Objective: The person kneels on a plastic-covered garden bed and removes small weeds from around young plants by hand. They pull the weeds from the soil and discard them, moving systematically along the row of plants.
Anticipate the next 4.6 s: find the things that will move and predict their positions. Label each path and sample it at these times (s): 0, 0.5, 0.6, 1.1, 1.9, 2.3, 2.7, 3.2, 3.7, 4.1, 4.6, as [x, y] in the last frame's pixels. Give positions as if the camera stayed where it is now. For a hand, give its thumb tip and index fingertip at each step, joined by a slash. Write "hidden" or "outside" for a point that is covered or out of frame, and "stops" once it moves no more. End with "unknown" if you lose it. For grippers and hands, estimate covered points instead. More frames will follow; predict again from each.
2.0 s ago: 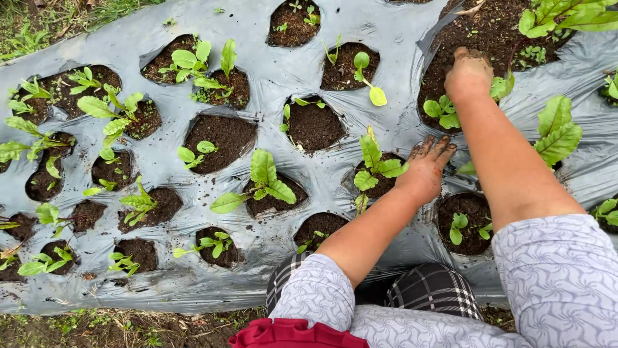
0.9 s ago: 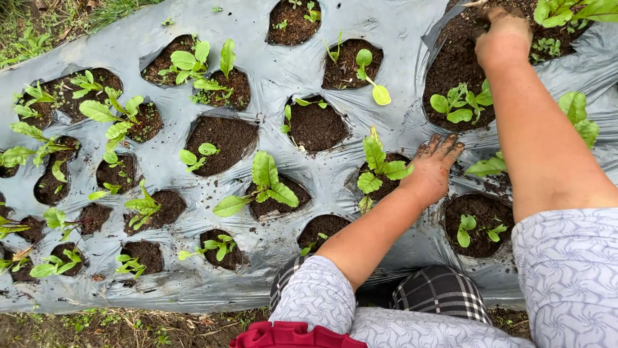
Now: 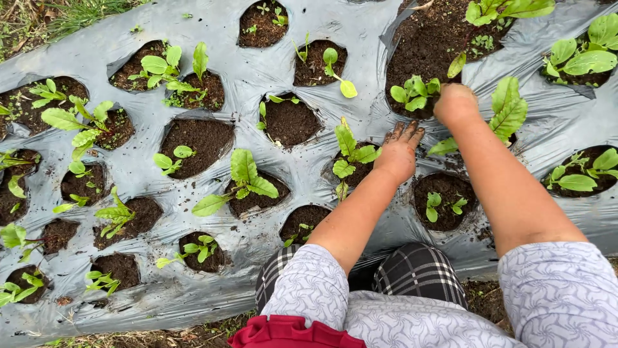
left hand: [410, 154]/[423, 130] [405, 156]/[417, 133] [400, 164]/[410, 144] [370, 249]/[379, 231] [367, 246]/[367, 232] [411, 267]/[391, 208] [418, 255]/[393, 203] [429, 249]/[415, 217] [535, 224]/[546, 203] [537, 222]/[540, 201] [544, 231]/[564, 209]
right hand: [444, 97]/[442, 96] [476, 160]/[476, 151] [503, 189]/[507, 184] [500, 272]/[503, 257] [481, 254]/[488, 253] [606, 219]/[585, 198] [542, 152]/[537, 144] [561, 151]/[550, 152] [595, 155]/[577, 148] [616, 171]/[613, 157] [588, 187]/[578, 180]

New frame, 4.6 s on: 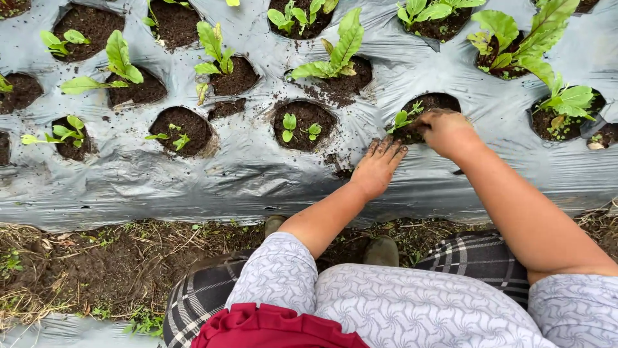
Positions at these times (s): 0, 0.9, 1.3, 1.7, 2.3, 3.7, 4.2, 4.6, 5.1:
left hand: [389, 171]/[404, 149] [390, 170]/[405, 150] [402, 162]/[403, 134] [390, 160]/[396, 135] [389, 128]/[389, 100] [399, 127]/[391, 95] [395, 131]/[388, 101] stops
right hand: [422, 128]/[421, 125] [426, 147]/[425, 152] [422, 117]/[413, 98] [417, 131]/[411, 131] [450, 97]/[446, 96] [519, 78]/[528, 69] [522, 78]/[530, 73] [502, 65]/[505, 61] [496, 84]/[500, 85]

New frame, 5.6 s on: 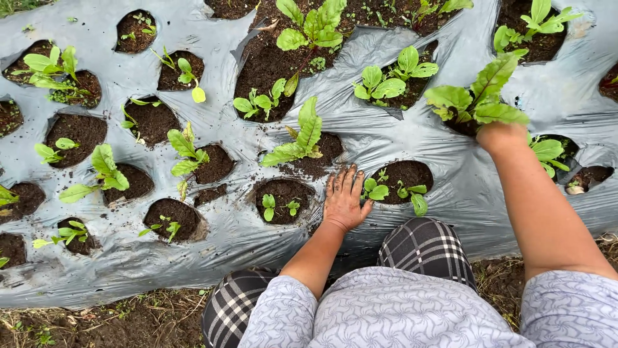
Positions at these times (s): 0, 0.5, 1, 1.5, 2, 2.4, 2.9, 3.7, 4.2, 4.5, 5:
small green weed sprigs: hidden hidden hidden hidden [499, 205] [500, 223] [500, 223] hidden hidden hidden hidden
left hand: [371, 202]/[362, 173] [371, 202]/[361, 172] [372, 202]/[362, 172] [368, 185]/[363, 171] [441, 137]/[442, 130] [444, 131]/[447, 120] [444, 126]/[442, 123] [409, 148]/[414, 130] [379, 149]/[385, 131] [374, 139]/[375, 124] [360, 130]/[368, 116]
right hand: [487, 126]/[485, 113] [487, 122]/[491, 103] [477, 115]/[485, 113] [485, 130]/[489, 125] [503, 209]/[494, 206] [469, 108]/[474, 100] [458, 105]/[468, 100] [441, 171]/[429, 153] [408, 104]/[398, 97] [413, 116]/[411, 106] [379, 121]/[378, 114]

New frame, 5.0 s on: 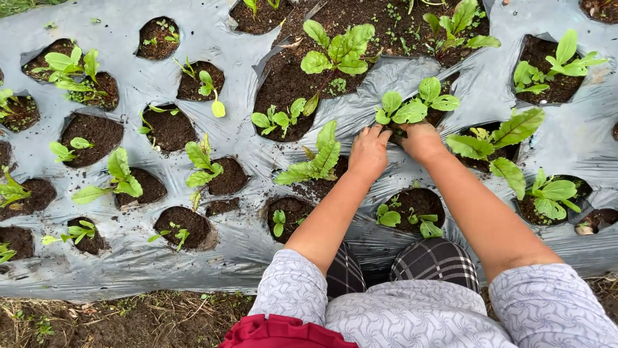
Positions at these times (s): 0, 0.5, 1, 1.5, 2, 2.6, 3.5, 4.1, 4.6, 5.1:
left hand: [381, 145]/[389, 131] [382, 137]/[386, 109] [379, 141]/[384, 111] [386, 139]/[383, 111] [387, 139]/[385, 111] [388, 143]/[380, 119] [383, 129]/[374, 107] [385, 126]/[378, 105] [381, 126]/[380, 109] [383, 128]/[385, 117]
right hand: [399, 137]/[398, 129] [400, 110]/[410, 105] [412, 115]/[416, 107] [414, 114]/[418, 110] [427, 88]/[428, 86] [420, 87]/[419, 93] [456, 106]/[463, 104] [421, 129]/[429, 121] [416, 106]/[412, 106] [419, 123]/[424, 119]

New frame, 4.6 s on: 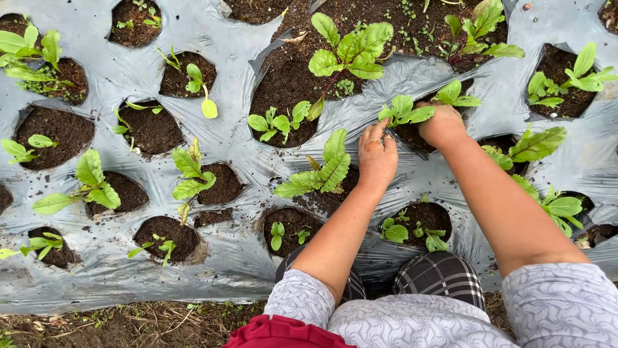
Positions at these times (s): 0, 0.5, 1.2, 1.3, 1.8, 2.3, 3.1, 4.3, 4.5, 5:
clump of small weeds with soil: [344, 87] [344, 87] [344, 87] [344, 87] [345, 86] [329, 92] hidden hidden hidden [430, 121]
left hand: [388, 137]/[388, 119] [389, 139]/[392, 127] [388, 147]/[372, 118] [388, 146]/[377, 120] [385, 140]/[378, 117] [389, 143]/[379, 120] [389, 146]/[377, 119] [392, 141]/[379, 117] [390, 143]/[377, 117] [380, 155]/[377, 127]
right hand: [422, 115]/[417, 113] [424, 132]/[429, 128] [368, 75]/[371, 78] [360, 79]/[363, 77] [352, 89]/[350, 78] [331, 99]/[329, 84] [364, 74]/[368, 72] [365, 81]/[371, 80] [365, 89]/[370, 82] [425, 122]/[434, 117]

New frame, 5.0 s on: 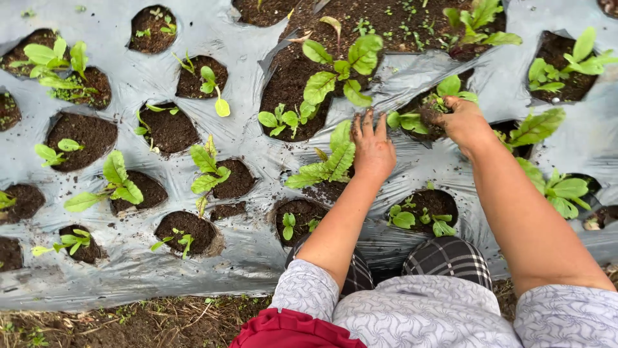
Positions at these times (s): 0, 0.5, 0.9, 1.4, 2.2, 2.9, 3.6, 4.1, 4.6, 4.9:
clump of small weeds with soil: [435, 107] [569, 252] hidden hidden hidden hidden hidden hidden hidden hidden
left hand: [387, 144]/[382, 116] [409, 185]/[407, 157] [420, 191]/[411, 164] [416, 173]/[411, 149] [414, 174]/[407, 149] [413, 172]/[406, 148] [416, 171]/[406, 146] [416, 171]/[409, 148] [409, 170]/[408, 150] [412, 170]/[399, 147]
right hand: [430, 109]/[439, 105] [567, 258]/[579, 244] [522, 230]/[503, 216] [413, 101]/[412, 97] [426, 120]/[418, 99] [456, 102]/[461, 79] [411, 75]/[402, 75] [371, 51]/[370, 29] [363, 110]/[358, 103] [342, 106]/[335, 105]

